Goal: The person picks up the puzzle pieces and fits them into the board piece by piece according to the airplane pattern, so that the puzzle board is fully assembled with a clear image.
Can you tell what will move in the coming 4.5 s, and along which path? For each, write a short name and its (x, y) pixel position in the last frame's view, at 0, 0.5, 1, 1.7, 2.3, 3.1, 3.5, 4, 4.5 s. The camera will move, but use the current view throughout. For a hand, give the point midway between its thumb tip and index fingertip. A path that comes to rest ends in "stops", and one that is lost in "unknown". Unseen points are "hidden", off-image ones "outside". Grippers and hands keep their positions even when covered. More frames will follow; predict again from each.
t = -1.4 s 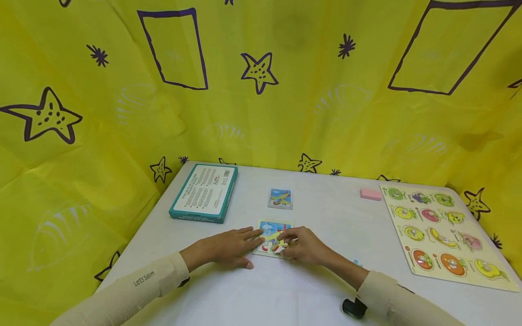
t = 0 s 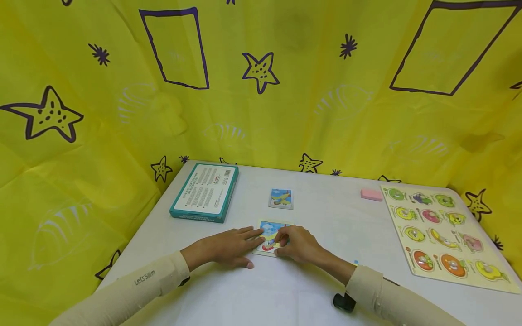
right hand: (280, 250) (280, 248) (294, 248) (339, 247) (359, 266) stops

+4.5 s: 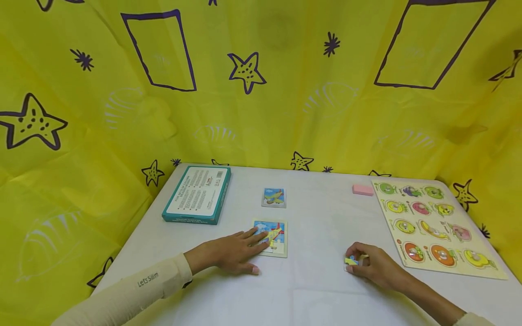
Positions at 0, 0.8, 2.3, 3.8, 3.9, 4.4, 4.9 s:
blue and yellow puzzle piece: (352, 262) (318, 256) (285, 244) (277, 245) stops
right hand: (349, 264) (318, 253) (290, 244) (285, 249) (285, 248) (298, 245) (310, 246)

